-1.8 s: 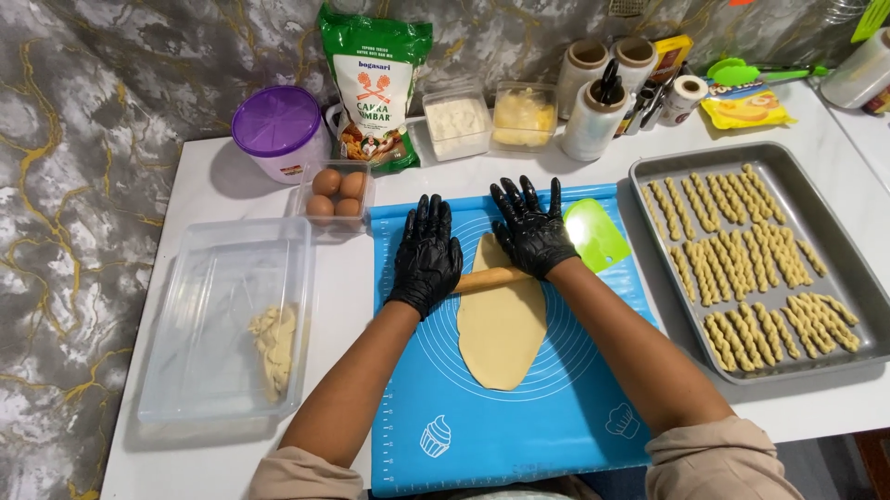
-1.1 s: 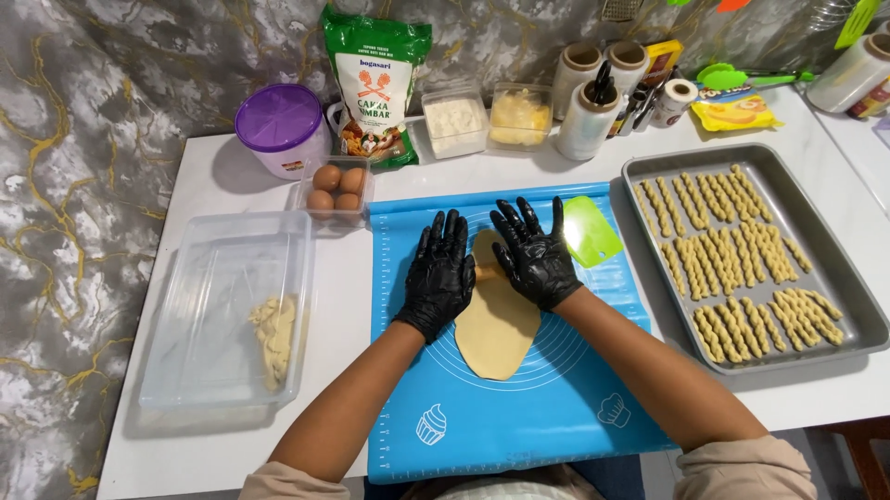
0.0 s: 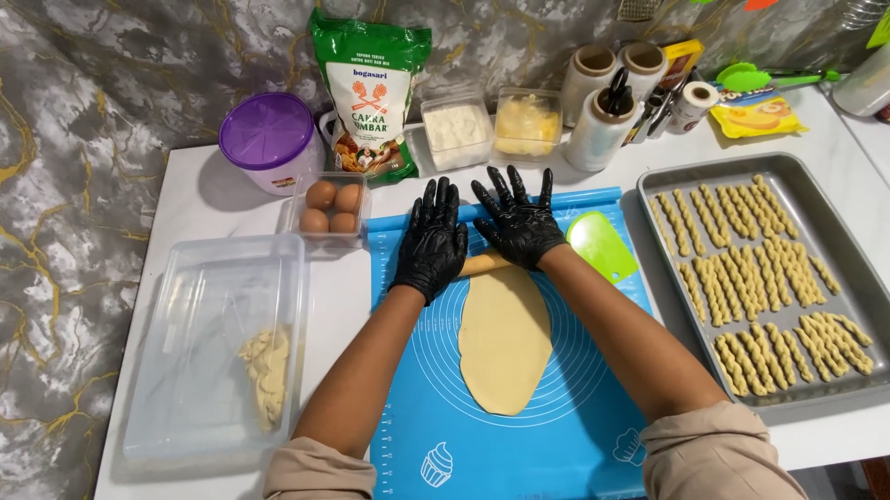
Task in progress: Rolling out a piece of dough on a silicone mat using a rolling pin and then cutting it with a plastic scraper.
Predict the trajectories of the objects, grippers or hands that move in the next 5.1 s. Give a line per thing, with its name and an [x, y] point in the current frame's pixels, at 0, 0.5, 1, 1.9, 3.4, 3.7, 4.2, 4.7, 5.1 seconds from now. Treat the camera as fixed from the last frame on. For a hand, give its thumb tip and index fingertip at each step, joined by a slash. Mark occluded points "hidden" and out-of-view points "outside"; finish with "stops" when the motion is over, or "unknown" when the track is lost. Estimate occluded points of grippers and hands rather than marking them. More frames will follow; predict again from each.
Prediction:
wooden rolling pin: [480, 262] [471, 252] [470, 251] [472, 250] [491, 218] [511, 259] [522, 256] [501, 302] [492, 331]
left hand: [462, 226]/[454, 186] [454, 203]/[446, 164] [445, 191]/[435, 157] [464, 226]/[453, 189] [455, 276]/[449, 233] [450, 311]/[438, 264] [453, 337]/[436, 293] [414, 312]/[387, 270] [457, 275]/[442, 230]
right hand: [474, 223]/[472, 185] [472, 195]/[476, 156] [476, 185]/[483, 155] [480, 188]/[486, 164] [519, 231]/[516, 212] [545, 272]/[546, 254] [550, 266]/[552, 252] [545, 308]/[543, 294] [528, 307]/[526, 281]

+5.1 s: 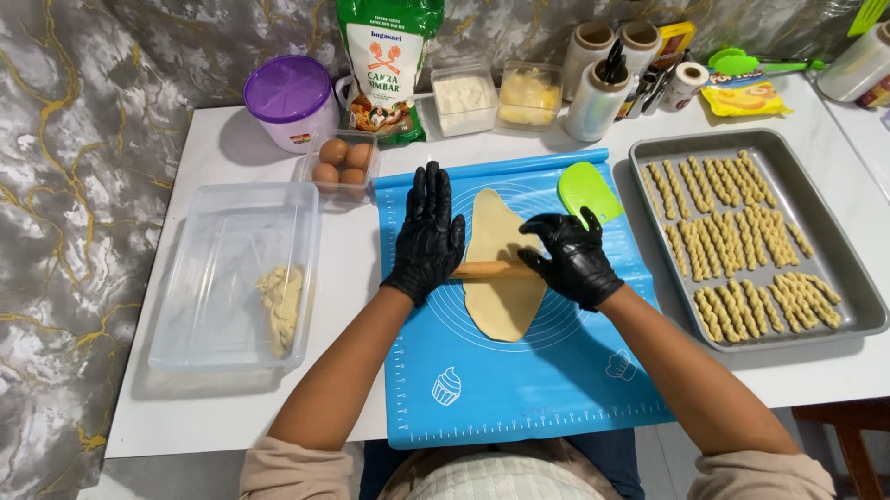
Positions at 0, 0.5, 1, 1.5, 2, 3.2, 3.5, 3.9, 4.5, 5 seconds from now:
wooden rolling pin: [489, 271] [488, 280] [497, 296] [507, 307] [503, 310] [514, 327] [516, 336] [519, 363] [526, 388] [575, 230]
left hand: [459, 216]/[447, 173] [472, 245]/[458, 204] [478, 280]/[469, 239] [484, 305]/[476, 263] [473, 277]/[461, 234] [492, 321]/[488, 279] [498, 339]/[492, 295] [495, 369]/[496, 325] [483, 329]/[489, 288] [528, 332]/[532, 281]
right hand: [522, 252]/[522, 229] [497, 244]/[500, 212] [506, 278]/[495, 244] [508, 302]/[503, 262] [507, 274]/[498, 233] [497, 313]/[484, 269] [503, 324]/[488, 283] [502, 360]/[495, 314] [527, 379]/[508, 359] [559, 237]/[566, 210]

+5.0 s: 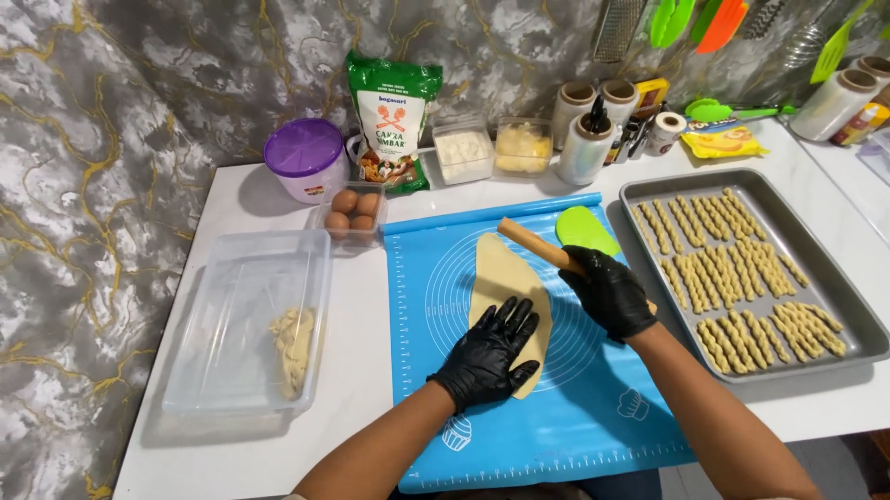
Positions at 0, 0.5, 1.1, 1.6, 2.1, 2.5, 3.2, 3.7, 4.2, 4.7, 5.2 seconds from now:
wooden rolling pin: [573, 265] [505, 207] [493, 194] [492, 183] stops
green plastic dough scraper: [587, 231] [587, 231] [587, 231] [573, 231] [521, 226] [479, 243] [483, 245] [525, 237] [568, 212] stops
left hand: [534, 366]/[535, 315] [509, 338]/[516, 299] [492, 321]/[489, 281] [472, 301]/[468, 265] [466, 299]/[452, 264] [467, 297]/[433, 259] [466, 298]/[431, 260] [465, 297]/[431, 259] [463, 295]/[433, 262] [484, 251]/[479, 229] [489, 237]/[486, 238]
right hand: [558, 273]/[564, 247] [496, 212]/[488, 195] [511, 203]/[501, 180] [560, 258]/[598, 207] [532, 228]/[527, 211] [489, 241]/[478, 230] [504, 244]/[482, 231] [540, 236]/[528, 221] [568, 217]/[590, 200] stops

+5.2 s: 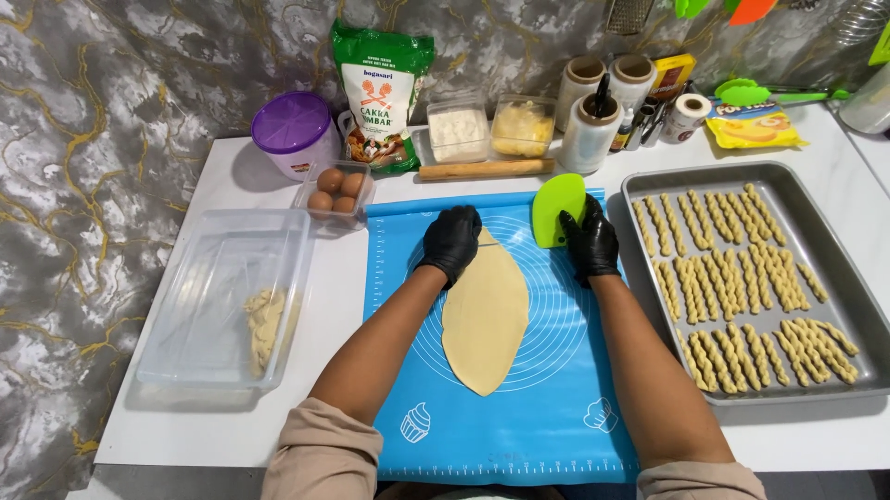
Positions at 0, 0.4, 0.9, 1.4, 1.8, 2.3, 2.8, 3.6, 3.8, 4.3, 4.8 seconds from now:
green plastic dough scraper: [558, 208] [560, 208] [558, 208] [558, 208] [557, 210] [555, 204] [510, 248] [504, 246] [500, 237] [500, 251] [509, 274]
small triangular dough offcut: [485, 236] [464, 207] [289, 250] [274, 270] [264, 282] stops
left hand: [478, 227]/[476, 228] [453, 189]/[455, 185] [287, 236]/[292, 222] [273, 256]/[264, 228] [457, 272]/[462, 244] [460, 280]/[459, 245] [469, 296]/[463, 248] [476, 315]/[466, 251] stops
right hand: [565, 210]/[586, 195] [564, 210]/[586, 195] [562, 210]/[585, 195] [562, 211]/[586, 196] [561, 214]/[585, 197] [553, 207]/[581, 189] [509, 256]/[524, 234] [508, 272]/[514, 231] [512, 264]/[504, 228] [500, 258]/[512, 242] [517, 304]/[521, 256]

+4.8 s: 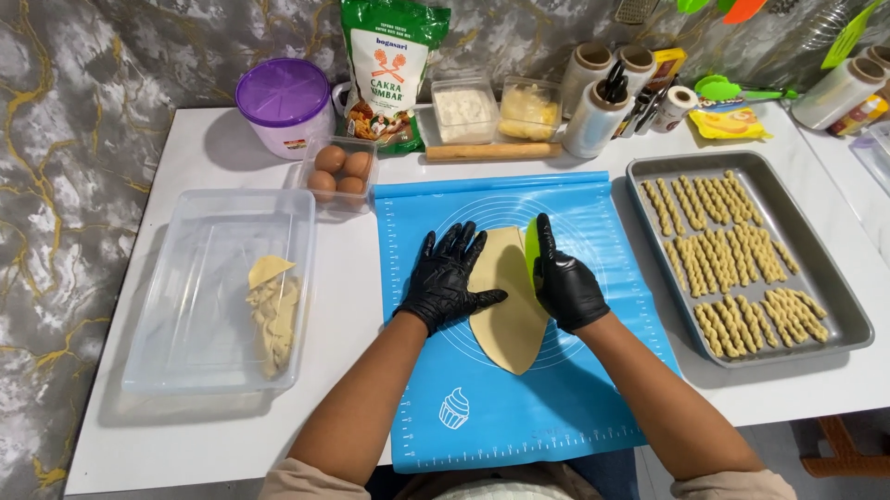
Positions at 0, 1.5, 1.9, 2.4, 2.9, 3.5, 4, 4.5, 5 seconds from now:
green plastic dough scraper: [533, 254] [531, 244] [542, 295] [537, 264] [553, 332] [573, 218] [583, 213] stops
left hand: [506, 298]/[486, 232] [506, 297]/[486, 231] [506, 298]/[487, 230] [505, 297]/[486, 231] [506, 298]/[487, 231] [496, 277]/[481, 230] [507, 246]/[533, 232] [539, 237]/[528, 234] [541, 240]/[529, 240]
right hand: [542, 283]/[544, 236] [529, 263]/[537, 251] [546, 321]/[548, 304] [541, 285]/[542, 273] [560, 357]/[562, 320] [578, 214]/[594, 195] [585, 213]/[606, 193] [583, 207]/[608, 188] [582, 205]/[608, 188]

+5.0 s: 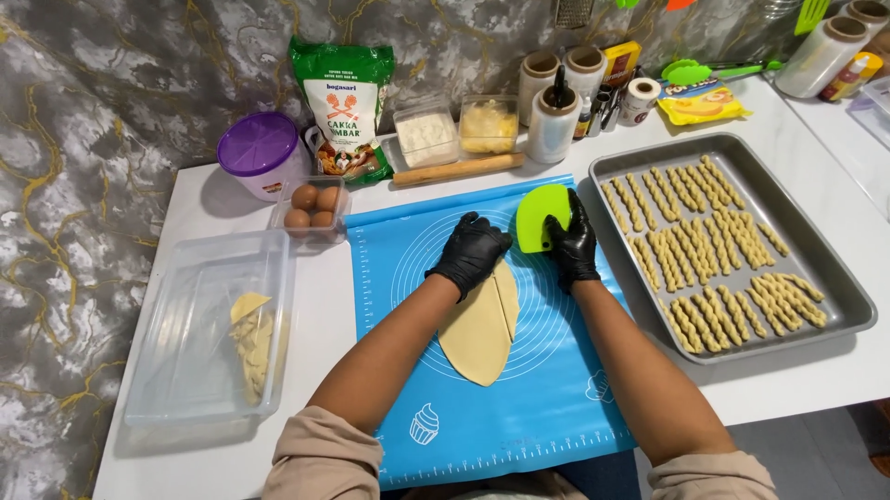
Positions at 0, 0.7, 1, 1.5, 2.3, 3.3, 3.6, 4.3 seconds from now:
green plastic dough scraper: [541, 217] [543, 218] [543, 218] [539, 219] [531, 220] [448, 253] [440, 244] [446, 274]
long dough strip offcut: [508, 293] [506, 326] [317, 306] [253, 313] stops
left hand: [509, 249]/[499, 250] [498, 291]/[503, 290] [309, 279]/[315, 275] [231, 305]/[234, 299] [440, 284]/[437, 252] [452, 291]/[445, 257] stops
right hand: [543, 211]/[569, 190] [543, 213]/[569, 194] [539, 218]/[565, 196] [537, 216]/[556, 194] [531, 217]/[550, 194] [451, 277]/[457, 241] [444, 268]/[440, 231] [446, 290]/[457, 261]

